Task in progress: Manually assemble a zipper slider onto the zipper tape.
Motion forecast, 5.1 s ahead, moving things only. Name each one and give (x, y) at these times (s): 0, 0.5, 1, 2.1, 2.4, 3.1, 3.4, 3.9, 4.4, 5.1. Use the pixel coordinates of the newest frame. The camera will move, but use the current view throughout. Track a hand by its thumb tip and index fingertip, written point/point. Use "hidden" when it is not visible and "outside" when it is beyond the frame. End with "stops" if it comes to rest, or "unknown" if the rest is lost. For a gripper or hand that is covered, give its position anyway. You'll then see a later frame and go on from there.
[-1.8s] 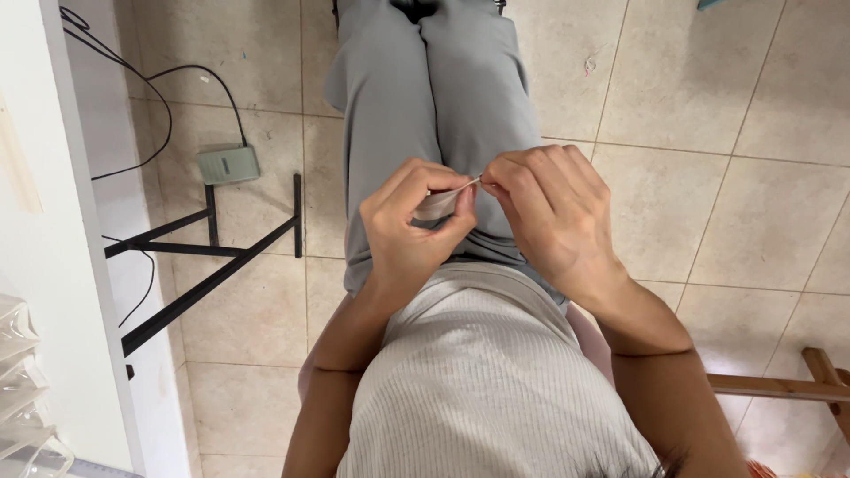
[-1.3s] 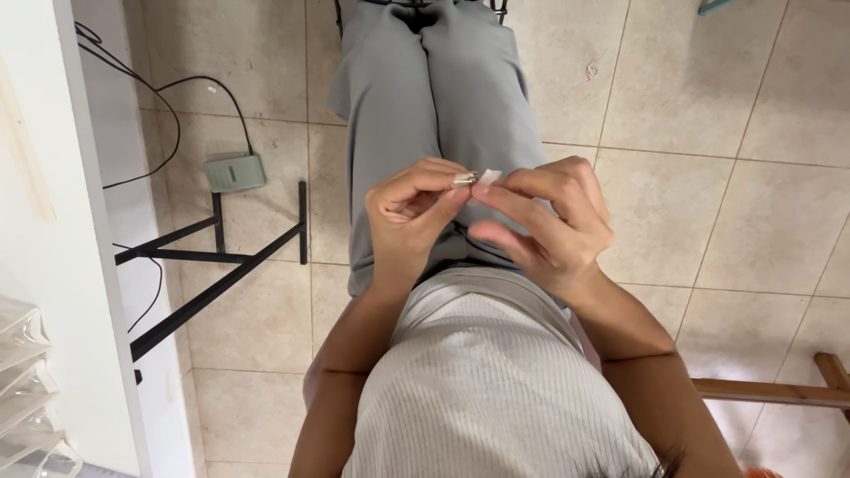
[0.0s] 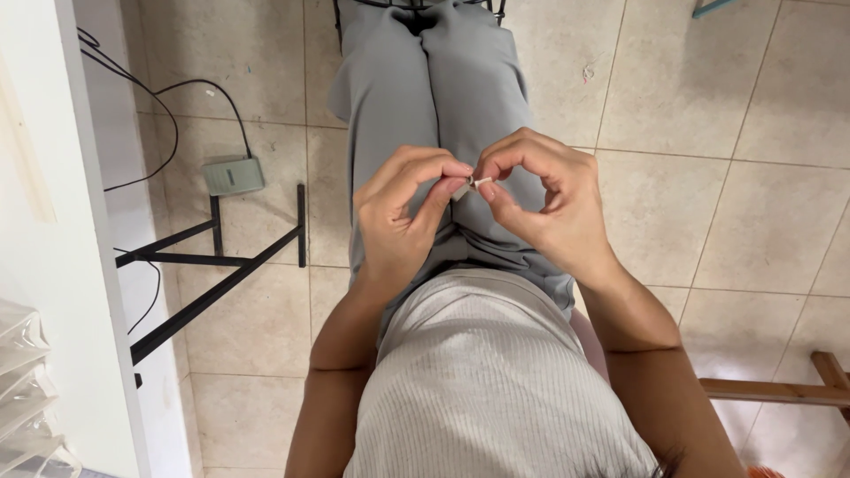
cream zipper tape: (466, 189) (475, 182) (466, 191) (486, 176) (474, 183) (464, 203) (465, 203) (473, 201) (480, 186) (495, 202)
left hand: (459, 172)/(462, 165) (465, 177)/(469, 168) (461, 171)/(462, 165) (465, 179)/(464, 173) (459, 176)/(454, 169) (453, 170)/(453, 169) (461, 171)/(461, 167) (464, 178)/(462, 175) (470, 192)/(463, 192) (470, 192)/(472, 189)
right hand: (487, 189)/(490, 183) (482, 190)/(485, 178) (471, 195)/(478, 176) (490, 190)/(500, 182) (468, 193)/(475, 176) (473, 193)/(481, 192) (474, 192)/(482, 191) (478, 193)/(488, 191) (481, 190)/(494, 191) (484, 198)/(493, 196)

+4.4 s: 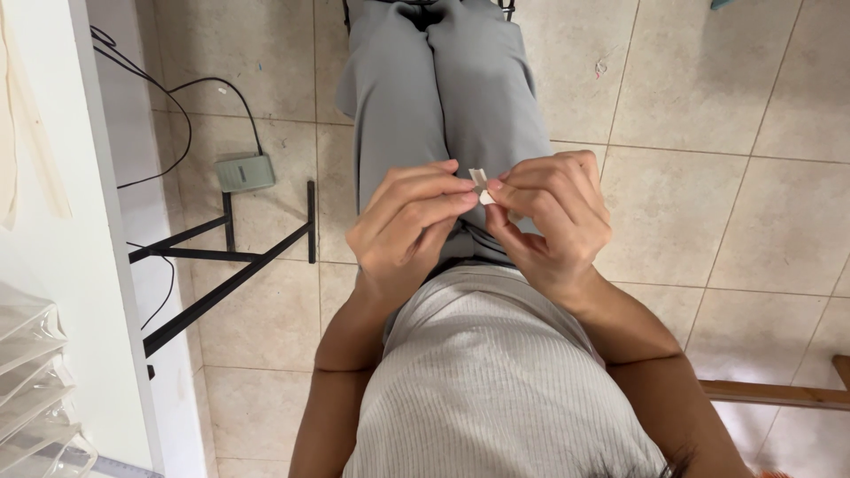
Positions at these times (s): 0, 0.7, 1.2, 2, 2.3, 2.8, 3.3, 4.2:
cream zipper tape: (482, 187) (497, 204) (482, 216) stops
right hand: (485, 192)/(497, 192) (487, 199)/(496, 198) (479, 209)/(488, 206) (484, 206)/(492, 206) (485, 208)/(493, 210) (482, 214)/(494, 214) (481, 214)/(492, 213) (488, 212)/(500, 210)

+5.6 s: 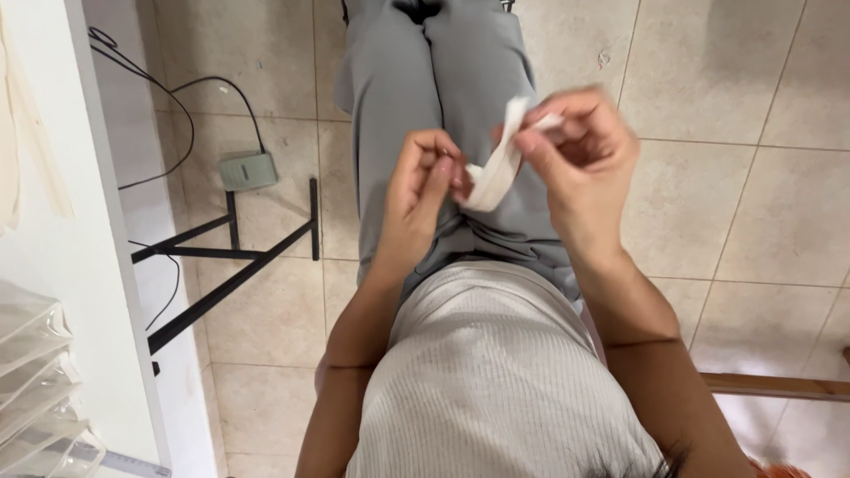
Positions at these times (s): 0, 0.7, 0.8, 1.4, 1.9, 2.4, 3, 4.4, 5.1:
cream zipper tape: (494, 175) (483, 131) (467, 130) (479, 180) (467, 206) (478, 206) (477, 181) (465, 147) (467, 184)
left hand: (448, 160)/(455, 149) (386, 151)/(386, 165) (361, 137)/(360, 148) (500, 190)/(465, 194) (476, 171)/(470, 166) (469, 173)/(477, 178) (474, 175)/(471, 177) (451, 144)/(466, 143) (466, 152)/(463, 88)
right hand: (524, 133)/(538, 123) (597, 104)/(623, 86) (588, 113)/(613, 99) (500, 171)/(497, 143) (486, 176)/(490, 165) (486, 173)/(492, 169) (475, 180)/(485, 171) (496, 137)/(492, 135) (479, 132)/(479, 117)

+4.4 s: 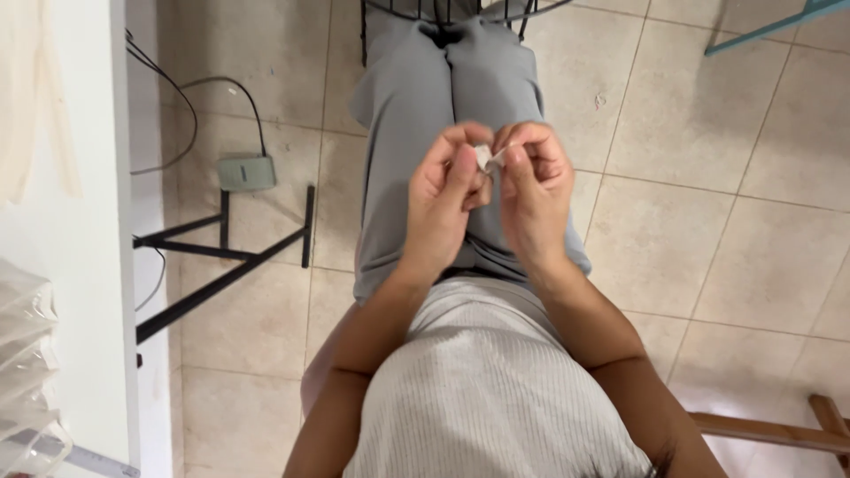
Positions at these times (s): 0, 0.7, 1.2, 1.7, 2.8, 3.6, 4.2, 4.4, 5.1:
cream zipper tape: (483, 158) (479, 194) (480, 195) (448, 174) (449, 201) (439, 194) (446, 193) (444, 193) (479, 188)
small metal zipper slider: hidden hidden hidden (497, 161) (502, 166) (488, 165) (484, 170) (483, 170) (477, 184)
left hand: (471, 154)/(483, 155) (484, 163)/(483, 105) (483, 180)/(464, 93) (489, 174)/(487, 155) (454, 170)/(463, 114) (471, 176)/(466, 168) (475, 179)/(470, 171) (475, 179)/(469, 171) (469, 186)/(466, 179)
right hand: (513, 151)/(510, 149) (495, 146)/(498, 132) (479, 177)/(487, 163) (504, 163)/(511, 159) (510, 167)/(512, 157) (501, 171)/(506, 163) (497, 177)/(499, 167) (494, 174)/(497, 170) (474, 199)/(486, 175)

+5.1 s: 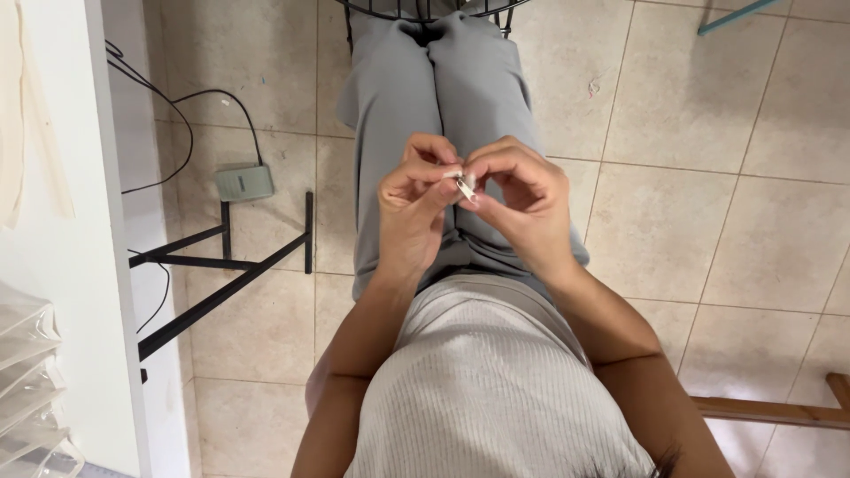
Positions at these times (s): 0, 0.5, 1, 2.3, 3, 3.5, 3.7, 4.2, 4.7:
cream zipper tape: (464, 186) (462, 193) (461, 175) (472, 188) (448, 168) (451, 168) (451, 166) (448, 166) (462, 174)
small metal zipper slider: (461, 182) (468, 191) (464, 198) (473, 202) (470, 206) stops
left hand: (454, 184)/(450, 177) (460, 192)/(455, 183) (458, 193)/(454, 184) (466, 204)/(460, 193) (464, 195)/(467, 192) stops
right hand: (459, 198)/(470, 172) (477, 193)/(481, 181) (474, 196)/(481, 185) (483, 200)/(495, 192) (491, 215)/(491, 204) (484, 210)/(490, 202) (485, 209)/(491, 201) (479, 207)/(482, 198) (478, 203)/(482, 195)

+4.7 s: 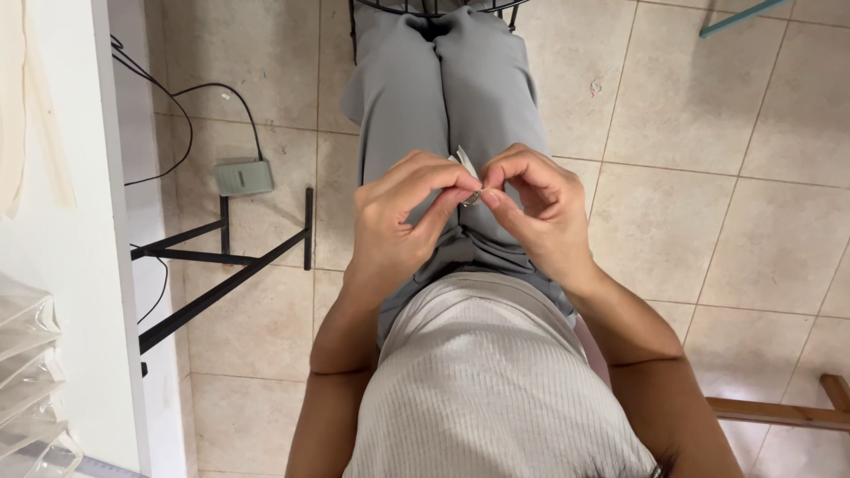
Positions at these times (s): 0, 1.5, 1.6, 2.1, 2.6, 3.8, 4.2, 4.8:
cream zipper tape: (467, 167) (460, 171) (462, 169) (473, 177) (471, 167) (490, 337) (509, 315) (507, 282)
small metal zipper slider: (471, 199) (475, 199) (478, 199) (473, 177) (475, 183) hidden hidden hidden
left hand: (469, 186)/(471, 182) (466, 186)/(466, 185) (470, 189)/(471, 185) (466, 177)/(461, 172) (465, 181)/(452, 175) (496, 412)/(485, 428) unknown
right hand: (483, 197)/(487, 189) (479, 199)/(487, 191) (479, 198)/(488, 190) (496, 187)/(517, 166) (480, 189)/(472, 190) (520, 417)/(508, 401) (504, 399)/(515, 404) (509, 331)/(517, 318)

